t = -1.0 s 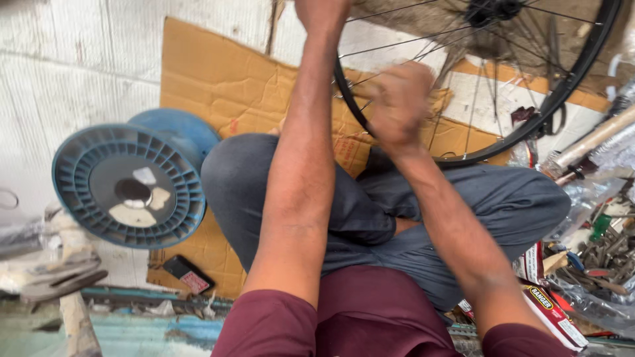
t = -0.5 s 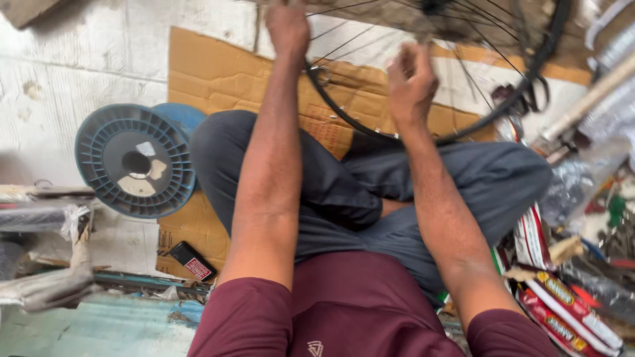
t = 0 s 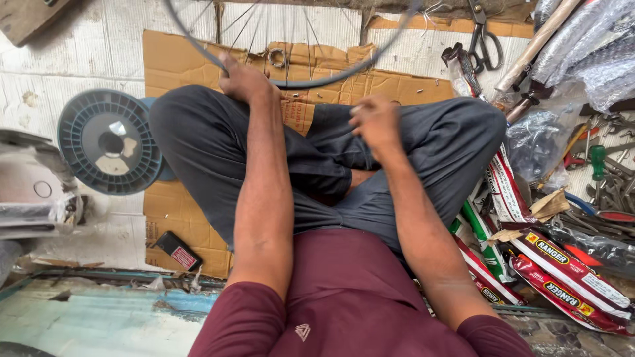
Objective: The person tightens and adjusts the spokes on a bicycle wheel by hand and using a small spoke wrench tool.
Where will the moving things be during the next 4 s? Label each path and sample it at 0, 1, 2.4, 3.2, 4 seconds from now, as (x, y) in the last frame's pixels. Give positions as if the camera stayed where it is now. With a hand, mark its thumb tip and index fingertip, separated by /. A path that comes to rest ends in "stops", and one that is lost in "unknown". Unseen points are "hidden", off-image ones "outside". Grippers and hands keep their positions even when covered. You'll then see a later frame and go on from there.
black spoked bicycle wheel: (293, 25) (272, 18) (278, 25) (268, 22) (270, 29)
left hand: (222, 51)/(240, 61) (356, 49)/(359, 39) (366, 59)/(357, 64) (357, 59)/(359, 61) (362, 57)/(355, 61)
right hand: (367, 98)/(371, 93) (371, 70)/(373, 67) (362, 73)/(366, 68) (360, 72)/(364, 68) (362, 76)/(364, 77)

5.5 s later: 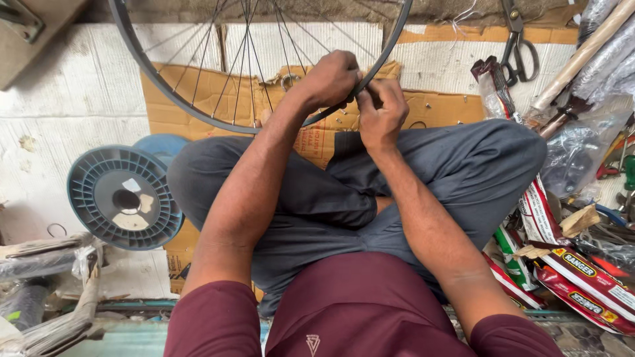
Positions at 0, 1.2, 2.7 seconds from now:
left hand: (359, 66)/(352, 74) (373, 73)/(361, 72) (367, 73)/(360, 69)
right hand: (364, 86)/(369, 79) (378, 83)/(382, 69) (374, 80)/(376, 70)

